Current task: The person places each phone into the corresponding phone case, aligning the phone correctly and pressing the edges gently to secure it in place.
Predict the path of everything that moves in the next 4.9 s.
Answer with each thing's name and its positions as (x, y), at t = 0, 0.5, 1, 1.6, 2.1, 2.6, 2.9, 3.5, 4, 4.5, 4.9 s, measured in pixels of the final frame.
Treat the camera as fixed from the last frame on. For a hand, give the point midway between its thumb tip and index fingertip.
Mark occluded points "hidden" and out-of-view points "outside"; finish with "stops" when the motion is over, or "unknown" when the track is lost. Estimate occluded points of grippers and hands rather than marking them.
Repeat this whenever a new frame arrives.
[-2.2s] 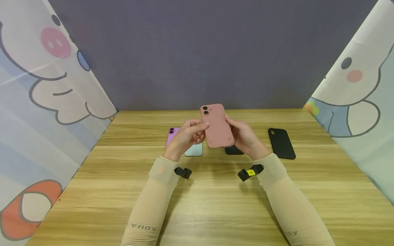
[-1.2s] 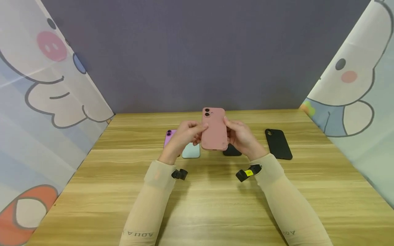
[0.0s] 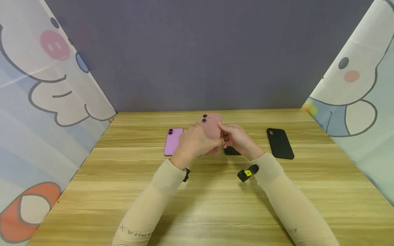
phone in pink case: (212, 133) (207, 133) (197, 133) (185, 132) (173, 132) (166, 135) (161, 136) (154, 138) (151, 139) (147, 141) (146, 141)
left hand: (214, 141) (209, 143) (199, 142) (186, 139) (174, 140) (165, 141) (160, 143) (154, 143) (149, 146) (145, 143) (145, 145)
right hand: (218, 130) (221, 132) (232, 135) (247, 134) (257, 133) (270, 139) (274, 135) (279, 139) (278, 142) stops

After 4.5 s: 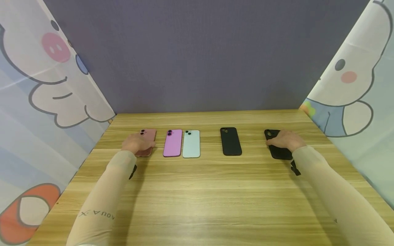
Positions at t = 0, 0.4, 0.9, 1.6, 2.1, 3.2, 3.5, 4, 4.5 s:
left hand: (144, 144) (144, 146) (144, 148) (155, 139) (166, 140) (173, 140) (174, 140) (172, 139) (172, 142)

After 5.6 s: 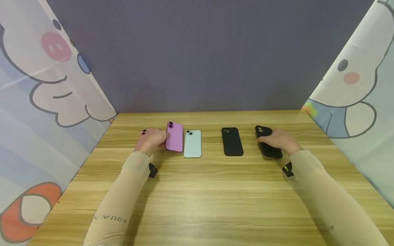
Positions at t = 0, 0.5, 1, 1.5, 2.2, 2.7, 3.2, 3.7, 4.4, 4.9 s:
purple phone: (175, 137) (179, 134) (185, 133) (190, 131) (196, 129) (200, 128) (204, 128) (207, 128) (208, 129) hidden
black phone case: (268, 141) (261, 141) (254, 140) (249, 138) (245, 133) (239, 130) (232, 127) (225, 125) (222, 126) hidden
left hand: (165, 137) (171, 134) (178, 132) (184, 131) (189, 129) (193, 128) (197, 128) (200, 127) (201, 128) unknown
right hand: (268, 139) (260, 141) (253, 140) (249, 135) (243, 133) (237, 130) (230, 126) (223, 123) (221, 123) unknown

